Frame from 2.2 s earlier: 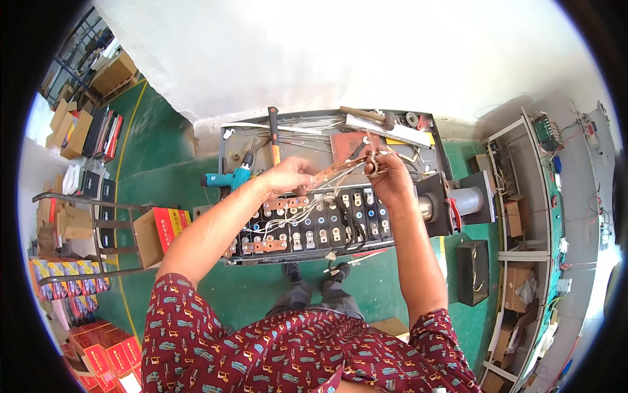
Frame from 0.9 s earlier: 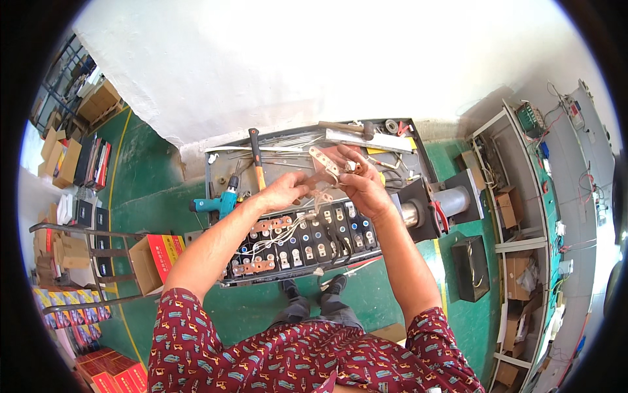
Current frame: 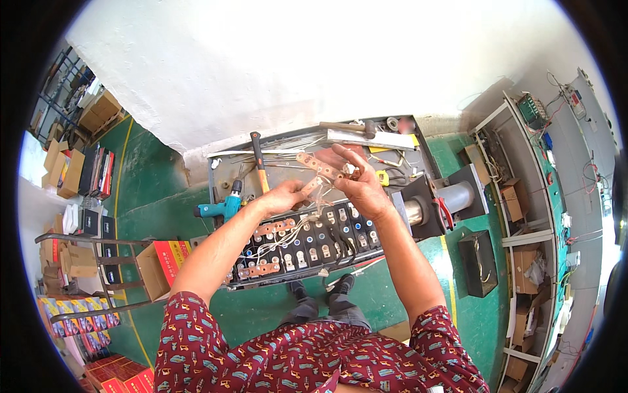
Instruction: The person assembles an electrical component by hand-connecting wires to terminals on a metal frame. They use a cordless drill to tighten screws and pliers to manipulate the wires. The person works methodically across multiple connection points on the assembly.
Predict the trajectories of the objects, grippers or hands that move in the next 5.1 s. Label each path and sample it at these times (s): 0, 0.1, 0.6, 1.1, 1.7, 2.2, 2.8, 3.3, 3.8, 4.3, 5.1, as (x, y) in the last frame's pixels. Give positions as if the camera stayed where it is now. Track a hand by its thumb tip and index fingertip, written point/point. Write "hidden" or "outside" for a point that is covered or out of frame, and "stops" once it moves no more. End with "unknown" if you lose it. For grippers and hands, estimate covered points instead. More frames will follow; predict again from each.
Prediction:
copper busbar strip with holes: (311, 187) (312, 187) (312, 186) (305, 179) (320, 180) (327, 196) (311, 186) (280, 190) (285, 186) (283, 190) (283, 191)
bunch of copper busbars with white wires: (324, 168) (323, 168) (325, 168) (353, 163) (329, 165) (324, 163) (335, 162) (329, 171) (330, 175) (335, 177) (317, 192)
left hand: (312, 191)/(310, 199) (312, 192)/(310, 199) (311, 192)/(309, 199) (304, 185)/(307, 187) (315, 186)/(321, 183) (319, 209)/(326, 200) (313, 183)/(316, 188) (278, 192)/(281, 187) (272, 196)/(278, 175) (270, 197)/(277, 182) (273, 196)/(277, 188)
right hand: (337, 184)/(334, 148) (337, 185)/(333, 149) (339, 185)/(336, 151) (369, 168)/(364, 146) (345, 162)/(344, 158) (345, 161)/(340, 153) (362, 161)/(355, 151) (339, 167)/(340, 163) (338, 174)/(343, 165) (334, 176)/(338, 162) (321, 193)/(317, 187)

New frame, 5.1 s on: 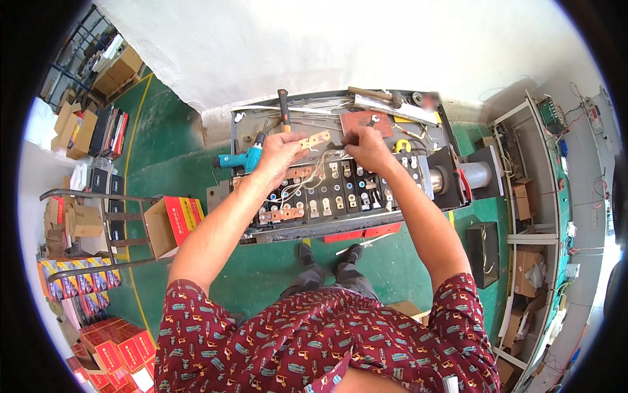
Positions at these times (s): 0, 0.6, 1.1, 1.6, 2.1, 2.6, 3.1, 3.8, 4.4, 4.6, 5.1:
copper busbar strip with holes: (312, 141) (311, 171) (324, 197) (330, 203) stops
bunch of copper busbars with white wires: (348, 143) (351, 149) (338, 160) (341, 168) stops
black sleeved cable: (354, 162) (369, 158) (355, 158) (365, 166) (366, 170) (364, 173) (360, 173) (374, 175) stops
left hand: (303, 144)/(307, 138) (309, 161)/(313, 160) (310, 199)/(314, 200) (315, 202)/(319, 207) (316, 204)/(321, 214) (316, 204)/(321, 215) (317, 204)/(322, 216) (318, 204)/(324, 218) (304, 197)/(305, 189) (303, 189)/(303, 183) (314, 218)/(311, 205)
right hand: (349, 147)/(346, 142) (362, 146)/(361, 141) (355, 157)/(353, 151) (363, 171)/(361, 164) (364, 174)/(362, 166) (369, 171)/(363, 168) (366, 174)/(359, 169) (349, 210)/(344, 196) stops

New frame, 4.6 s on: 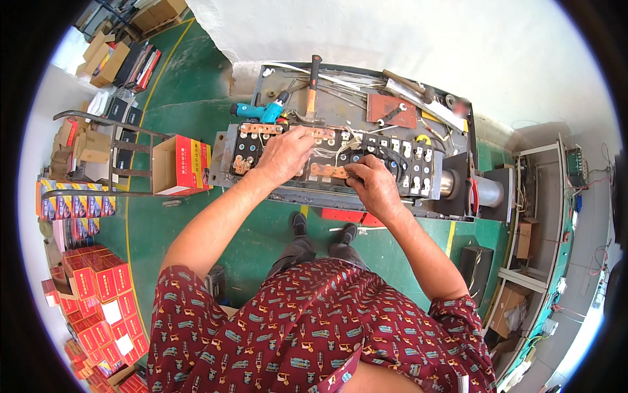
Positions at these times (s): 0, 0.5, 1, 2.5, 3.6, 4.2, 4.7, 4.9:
left hand: (310, 151)/(311, 145) (312, 182)/(313, 169) (312, 183)/(315, 169) (210, 191)/(212, 188) (240, 174)/(237, 171) (236, 166)/(232, 165) (240, 167)/(236, 166) (248, 169)/(245, 167)
right hand: (351, 181)/(349, 168) (350, 183)/(347, 172) (355, 186)/(352, 171) (340, 181)/(336, 176) (354, 183)/(350, 178) stops

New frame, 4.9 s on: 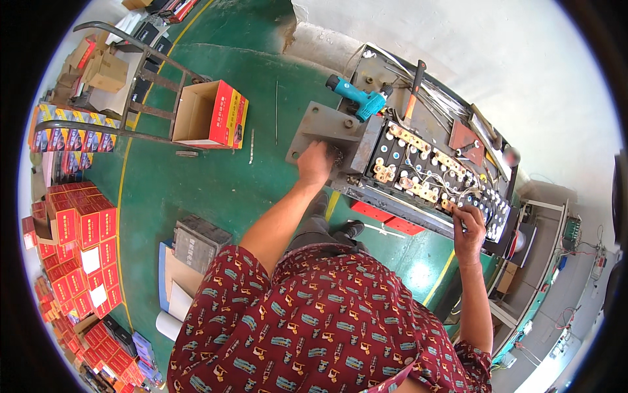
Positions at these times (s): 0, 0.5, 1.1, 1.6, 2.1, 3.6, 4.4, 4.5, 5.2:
left hand: (331, 153)/(327, 150) (331, 154)/(328, 151) (311, 149)/(309, 147) (311, 158)/(308, 154) (319, 151)/(315, 147) (320, 152)/(318, 150) (434, 208)/(431, 204) (437, 208)/(435, 204) (435, 208)/(438, 202)

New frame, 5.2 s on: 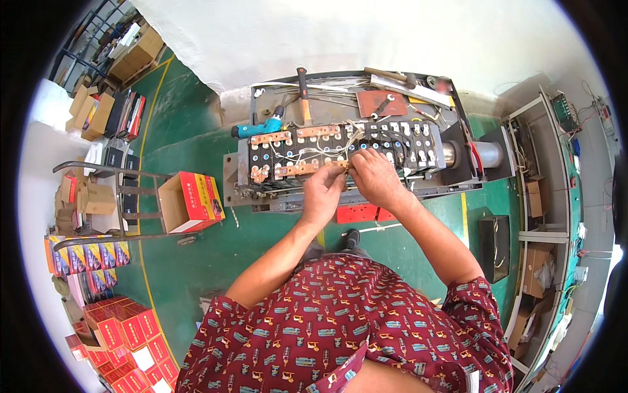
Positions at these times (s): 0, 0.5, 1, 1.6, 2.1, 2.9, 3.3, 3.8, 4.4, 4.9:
left hand: (342, 177)/(344, 170) (348, 177)/(349, 167) (320, 164)/(320, 159) (330, 167)/(328, 164) (331, 174)/(332, 168) (254, 198)/(248, 200) (248, 198)/(245, 198) (251, 191)/(249, 187) (277, 192)/(281, 191) (348, 168)/(350, 171)
right hand: (355, 170)/(358, 168) (356, 172)/(357, 168) (357, 175)/(352, 169) (358, 176)/(353, 168) (365, 174)/(359, 165) (368, 172)/(363, 165) (370, 173)/(365, 166) (368, 174)/(365, 166) (361, 174)/(362, 163) (356, 174)/(356, 166)

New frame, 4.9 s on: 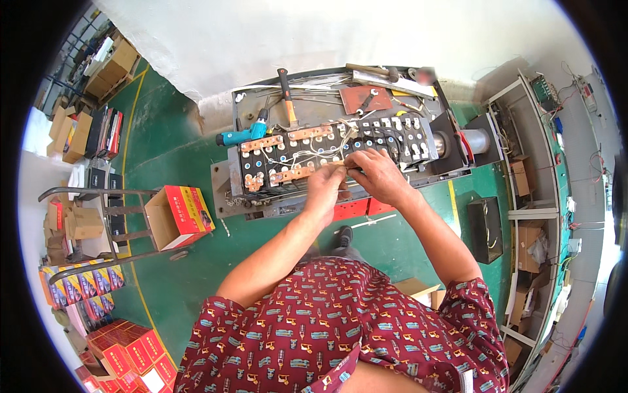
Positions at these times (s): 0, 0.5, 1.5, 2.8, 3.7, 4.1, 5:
left hand: (343, 168)/(346, 171) (339, 172)/(345, 170) (344, 172)/(346, 164) (244, 206)/(240, 205) (239, 215)/(236, 219) (342, 173)/(340, 175) (346, 174)/(344, 166)
right hand: (353, 173)/(352, 165) (352, 170)/(352, 165) (355, 169)/(354, 166) (365, 174)/(360, 167) (358, 180)/(353, 168) (355, 177)/(354, 171) (352, 170)/(354, 167)

